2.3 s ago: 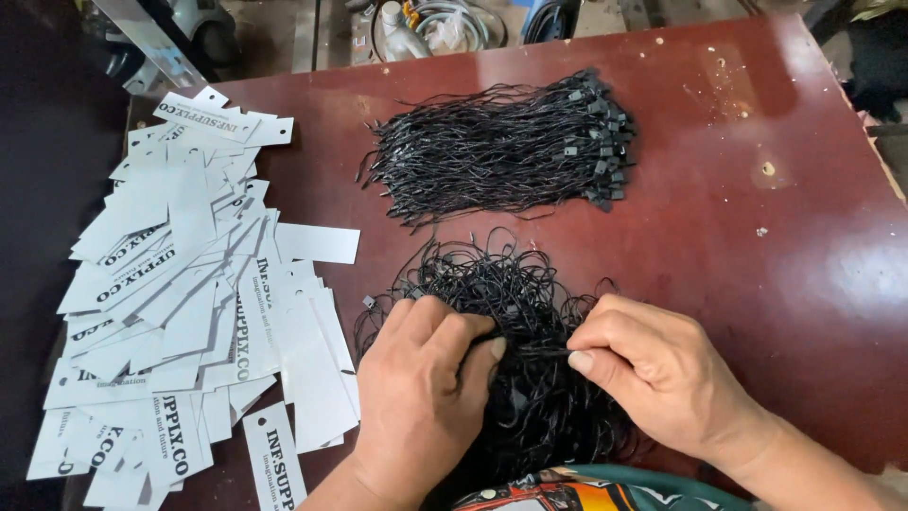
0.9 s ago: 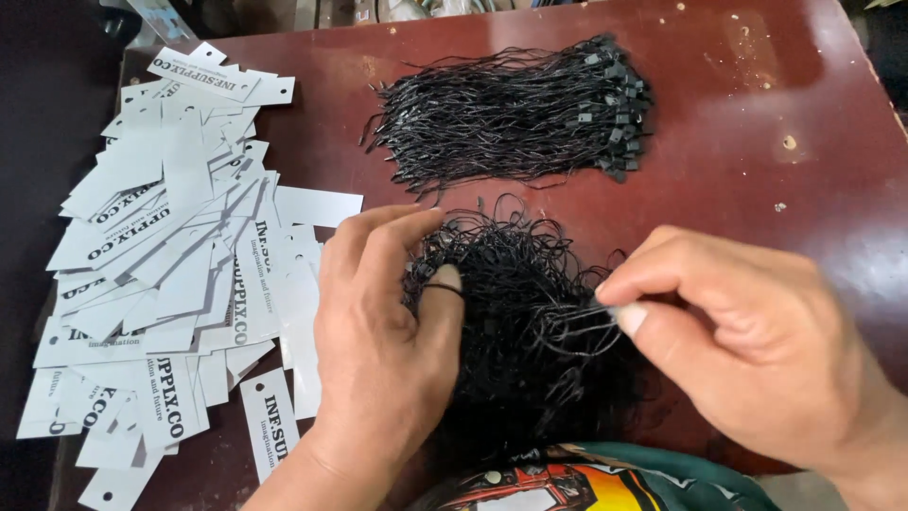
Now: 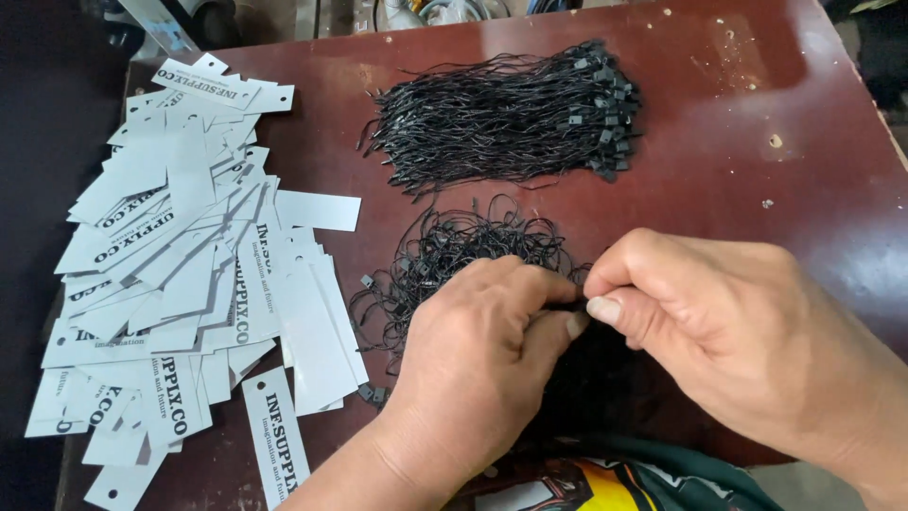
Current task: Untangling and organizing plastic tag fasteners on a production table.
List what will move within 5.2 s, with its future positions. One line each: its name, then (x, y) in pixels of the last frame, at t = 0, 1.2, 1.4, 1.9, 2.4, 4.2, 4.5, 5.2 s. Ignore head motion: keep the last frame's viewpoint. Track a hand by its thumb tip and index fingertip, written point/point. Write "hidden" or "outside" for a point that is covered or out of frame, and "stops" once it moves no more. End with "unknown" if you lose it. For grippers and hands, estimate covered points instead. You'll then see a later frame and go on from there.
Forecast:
tangled clump of black tag fasteners: (497, 334) (492, 325) (492, 325) (492, 325) (492, 325) (518, 331) (520, 329) (516, 337)
black string tag fastener: (582, 301) (574, 283) (568, 292) (560, 287) (600, 269) (666, 228) (671, 236) (631, 198)
left hand: (575, 315)/(574, 303) (570, 310)/(572, 280) (564, 301)/(568, 286) (539, 291)/(542, 297) (595, 306)/(580, 235) (542, 315)/(553, 313) (492, 307)/(527, 241) (475, 302)/(500, 255)
right hand: (608, 299)/(608, 306) (582, 289)/(584, 270) (573, 300)/(585, 286) (574, 292)/(562, 284) (629, 252)/(618, 250) (777, 148)/(762, 166) (744, 241)/(774, 241) (762, 210)/(766, 173)

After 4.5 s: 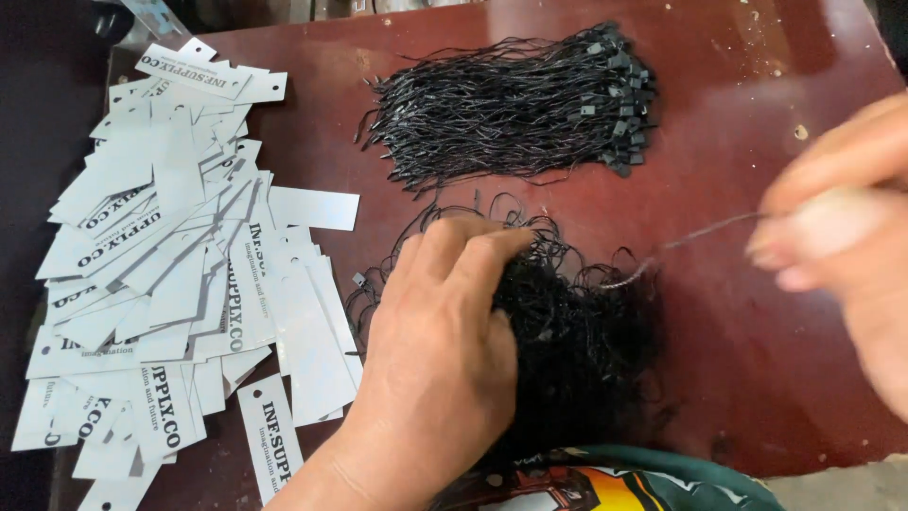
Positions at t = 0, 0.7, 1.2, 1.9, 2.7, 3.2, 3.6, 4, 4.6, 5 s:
black string tag fastener: (688, 238) (646, 198) (617, 169) (526, 71) (522, 71) (517, 78) hidden hidden hidden hidden
black string tag fastener: hidden hidden hidden hidden hidden hidden hidden (545, 252) (576, 222) (600, 216)
left hand: (498, 318)/(535, 248) (479, 311)/(506, 261) (460, 211)/(473, 243) (396, 86)/(396, 101) (392, 100)/(396, 106) (389, 108)/(399, 113) (362, 91)/(376, 90) (480, 260)/(484, 253) (476, 264)/(482, 260) (572, 266)/(567, 291)
right hand: (768, 246)/(802, 247) (789, 213)/(794, 172) (794, 113)/(786, 86) (649, 46)/(677, 62) (653, 44)/(646, 42) (645, 53)/(635, 52) (688, 59)/(684, 40) (564, 259)/(549, 246) (639, 192)/(629, 195) (642, 161)/(648, 174)

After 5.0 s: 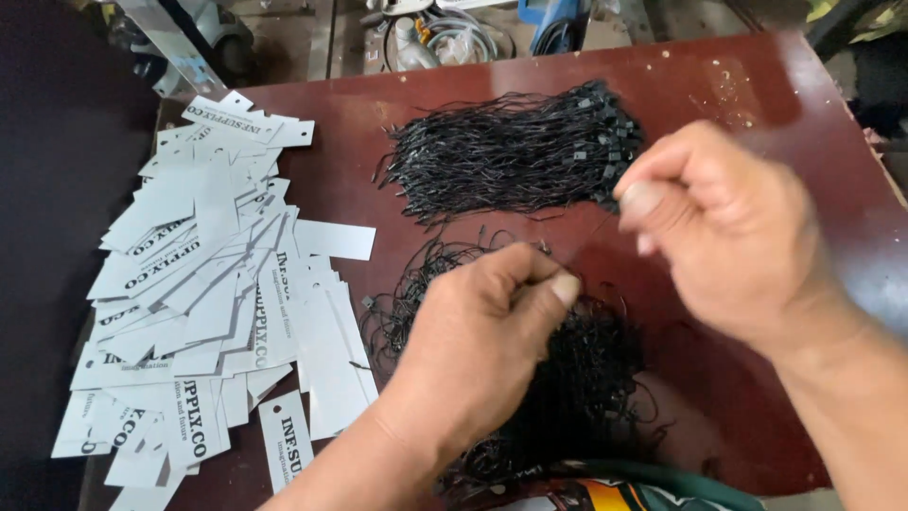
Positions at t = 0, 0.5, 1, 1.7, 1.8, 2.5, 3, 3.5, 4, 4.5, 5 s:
tangled clump of black tag fasteners: (525, 362) (523, 346) (508, 355) (508, 355) (508, 355) (508, 355) (508, 355) (515, 364) (501, 351) stops
black string tag fastener: (596, 238) (734, 144) (568, 171) (533, 112) (530, 110) hidden hidden hidden hidden hidden hidden
black string tag fastener: hidden hidden hidden hidden hidden hidden (586, 275) (550, 208) (522, 157) (523, 113) hidden
left hand: (571, 283)/(567, 305) (505, 314)/(524, 320) (465, 211)/(474, 231) (418, 125)/(420, 131) (419, 125)/(421, 129) (400, 122)/(389, 96) (596, 292)/(588, 226) (486, 268)/(499, 272) (399, 176)/(396, 184) (411, 130)/(403, 136) (390, 119)/(392, 119)
right hand: (632, 191)/(637, 202) (873, 102)/(876, 112) (665, 121)/(672, 132) (650, 91)/(644, 92) (646, 92)/(639, 97) (629, 193)/(620, 184) (616, 266)/(622, 281) unknown

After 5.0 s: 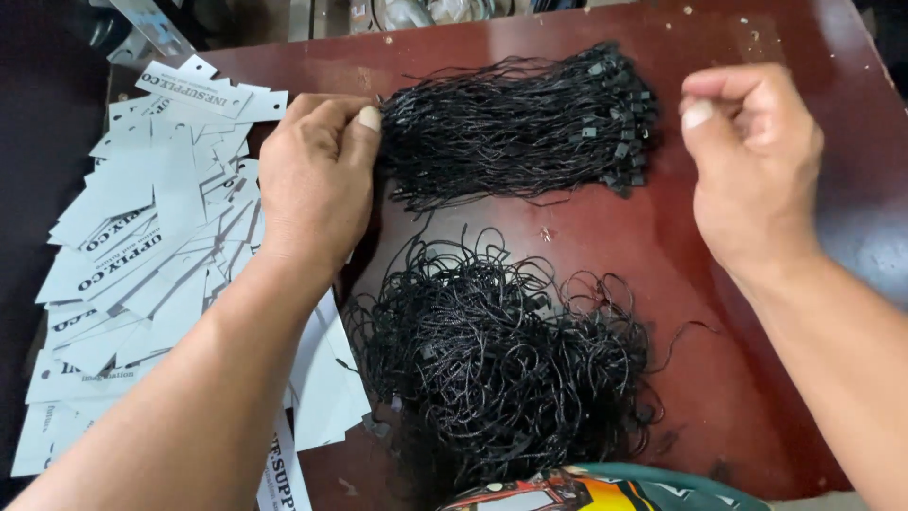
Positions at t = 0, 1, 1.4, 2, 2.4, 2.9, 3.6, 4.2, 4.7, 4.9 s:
tangled clump of black tag fasteners: (497, 362) (508, 377) (514, 374) (513, 379) (539, 394) (555, 391) (542, 381) (523, 384) (533, 394) (511, 383)
black string tag fastener: hidden (592, 302) (593, 257) (675, 258) (616, 251) (662, 251) (609, 257) (630, 272) (636, 267) (631, 215)
left hand: (369, 116)/(373, 114) (497, 304)/(493, 270) (522, 306)/(507, 326) (594, 367)/(562, 381) (579, 323)/(573, 335) (572, 362)/(549, 383) (534, 349)/(495, 362) (597, 337)/(588, 358) (572, 332)/(553, 362) (480, 288)/(488, 316)
right hand: (688, 120)/(681, 104) (629, 299)/(633, 306) (655, 221)/(645, 229) (733, 197)/(726, 202) (660, 220)/(646, 225) (696, 206)/(686, 216) (694, 206)/(684, 215) (656, 263)/(680, 244) (694, 215)/(713, 196) (781, 154)/(805, 134)

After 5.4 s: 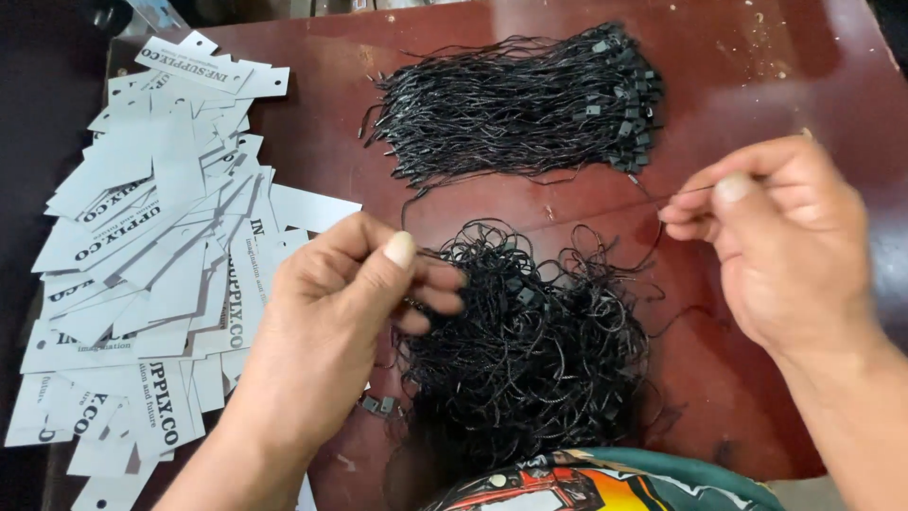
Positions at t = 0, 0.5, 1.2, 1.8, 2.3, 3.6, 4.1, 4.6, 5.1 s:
tangled clump of black tag fasteners: (518, 348) (518, 348) (520, 350) (516, 336) (516, 336) (516, 336) (516, 336) (529, 347) (539, 356)
black string tag fastener: (575, 217) (611, 105) (668, 222) (531, 131) (530, 143) hidden hidden hidden hidden
left hand: (410, 239)/(426, 275) (419, 127)/(425, 171) (535, 284)/(531, 313) (395, 137)/(384, 166) (391, 155)/(390, 165) (368, 76)/(376, 78) (527, 233)/(538, 198) (508, 268)/(521, 267) (513, 293)/(554, 258)
right hand: (715, 183)/(712, 177) (798, 74)/(800, 62) (808, 157)/(798, 140) (663, 116)/(673, 118) (669, 123)/(667, 128) (684, 61)/(680, 29) (638, 241)/(643, 247) (680, 234)/(656, 224) (611, 264)/(590, 238)

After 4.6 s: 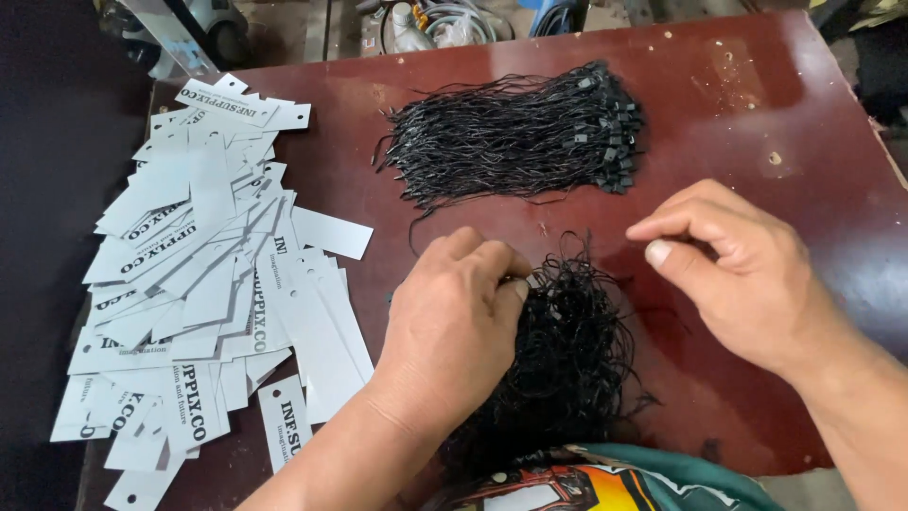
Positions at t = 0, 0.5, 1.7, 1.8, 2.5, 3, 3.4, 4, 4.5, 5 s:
tangled clump of black tag fasteners: (525, 355) (533, 361) (533, 350) (520, 345) (522, 350) (482, 330) (482, 342) (506, 354) (522, 342) (519, 316)
black string tag fastener: hidden (571, 266) (613, 227) (590, 258) (592, 234) (588, 222) (611, 262) (598, 222) (626, 217) (594, 217)
left hand: (503, 281)/(515, 281) (506, 302)/(542, 270) (514, 281)/(509, 229) (590, 296)/(576, 256) (529, 320)/(521, 353) (542, 295)/(530, 312) (593, 364)/(582, 363) (486, 354)/(496, 364) (450, 301)/(445, 336) (583, 232)/(538, 166)
right hand: (656, 248)/(634, 241) (592, 275)/(573, 253) (671, 186)/(674, 184) (618, 227)/(621, 226) (631, 194)/(626, 199) (614, 196)/(614, 202) (627, 195)/(626, 204) (665, 183)/(663, 185) (724, 182)/(728, 177) (616, 186)/(620, 184)

